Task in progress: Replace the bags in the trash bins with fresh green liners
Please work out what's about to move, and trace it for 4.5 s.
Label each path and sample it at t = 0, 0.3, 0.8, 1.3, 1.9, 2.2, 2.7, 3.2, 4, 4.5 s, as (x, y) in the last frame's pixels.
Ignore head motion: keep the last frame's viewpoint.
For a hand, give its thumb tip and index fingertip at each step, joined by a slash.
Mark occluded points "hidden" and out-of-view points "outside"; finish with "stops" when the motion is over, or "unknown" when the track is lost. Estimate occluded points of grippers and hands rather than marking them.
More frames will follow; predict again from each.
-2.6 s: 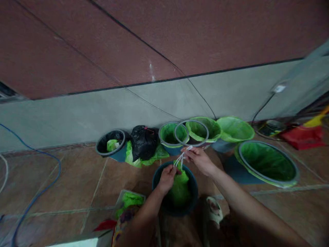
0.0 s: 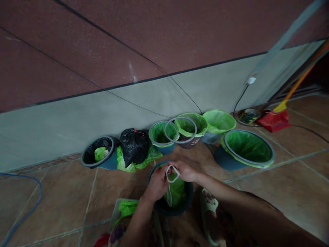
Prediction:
left hand: (168, 178)/(173, 176) (167, 173)/(172, 169) (168, 171)/(172, 171) (167, 171)/(170, 173) (169, 172)/(171, 174) (168, 172)/(170, 175) (165, 171)/(163, 178) (172, 174)/(173, 177) (169, 175)/(167, 174) (164, 174)/(168, 170)
right hand: (168, 171)/(165, 174) (170, 173)/(166, 174) (173, 163)/(171, 166) (169, 168)/(172, 166) (181, 171)/(173, 163) (175, 170)/(174, 173) (175, 168)/(176, 173) (169, 162)/(164, 162) (173, 175)/(173, 178) (171, 169)/(169, 171)

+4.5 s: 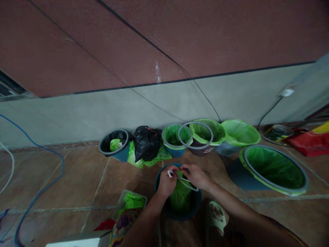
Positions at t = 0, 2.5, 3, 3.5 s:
filled green bag with white drawstring: (180, 194) (185, 194) (163, 175) (133, 165)

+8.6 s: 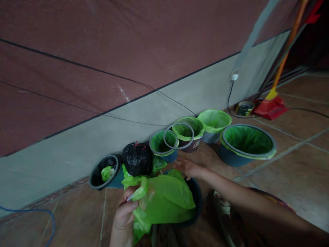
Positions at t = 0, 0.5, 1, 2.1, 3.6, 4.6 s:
fresh green bin liner: (163, 200) (155, 188) (157, 180) (181, 175) (200, 163) (233, 160)
left hand: (135, 203)/(132, 203) (103, 188)/(113, 177) (120, 174)/(128, 172) (163, 182)/(164, 186) (165, 174)/(166, 182) (172, 186)/(169, 194)
right hand: (174, 168)/(173, 166) (188, 164)/(187, 166) unknown

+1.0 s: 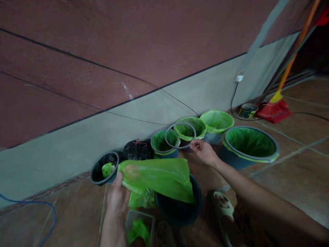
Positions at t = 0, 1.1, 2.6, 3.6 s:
fresh green bin liner: (158, 178) (182, 174) (202, 162) (236, 160)
left hand: (122, 170)/(130, 168) (163, 179)/(165, 184) (166, 172)/(167, 180) (173, 184)/(170, 191)

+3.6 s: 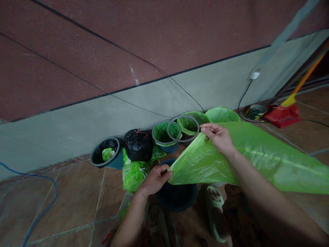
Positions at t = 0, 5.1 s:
fresh green bin liner: (242, 156) (175, 193)
left hand: (173, 173)/(168, 180) (174, 183)/(176, 184)

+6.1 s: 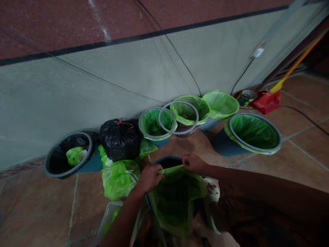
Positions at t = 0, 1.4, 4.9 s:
left hand: (162, 175)/(163, 175) (151, 162)/(152, 167) (166, 216)/(171, 224)
right hand: (186, 167)/(185, 168) (174, 153)/(174, 157) (204, 176)/(198, 173)

